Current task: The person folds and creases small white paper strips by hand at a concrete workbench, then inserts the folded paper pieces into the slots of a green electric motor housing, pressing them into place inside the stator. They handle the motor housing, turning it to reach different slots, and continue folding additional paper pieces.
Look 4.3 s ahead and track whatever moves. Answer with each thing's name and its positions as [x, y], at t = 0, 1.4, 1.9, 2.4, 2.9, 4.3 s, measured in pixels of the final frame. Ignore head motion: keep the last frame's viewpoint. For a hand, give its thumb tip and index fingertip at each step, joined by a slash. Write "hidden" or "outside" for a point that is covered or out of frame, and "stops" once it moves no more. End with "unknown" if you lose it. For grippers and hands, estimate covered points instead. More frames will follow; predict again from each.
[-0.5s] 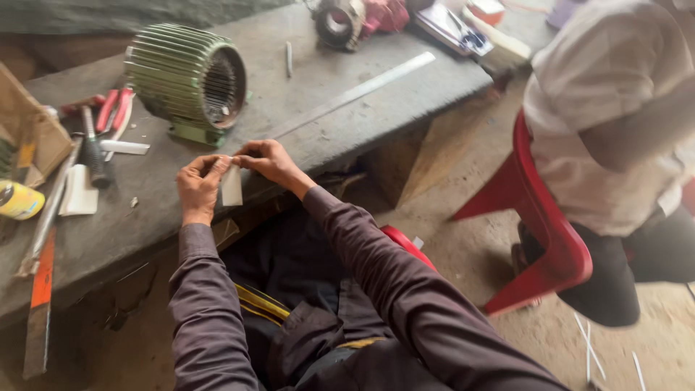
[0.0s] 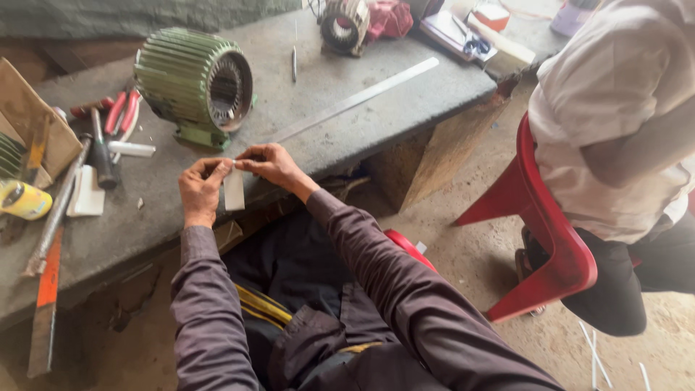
left hand: [232, 155]/[230, 155] [233, 160]/[230, 159] [232, 162]/[232, 161] [238, 163]/[234, 161] [215, 158]/[209, 156] [270, 197]/[239, 184]
right hand: [229, 162]/[229, 159] [369, 157]/[300, 214] [563, 387]/outside unknown

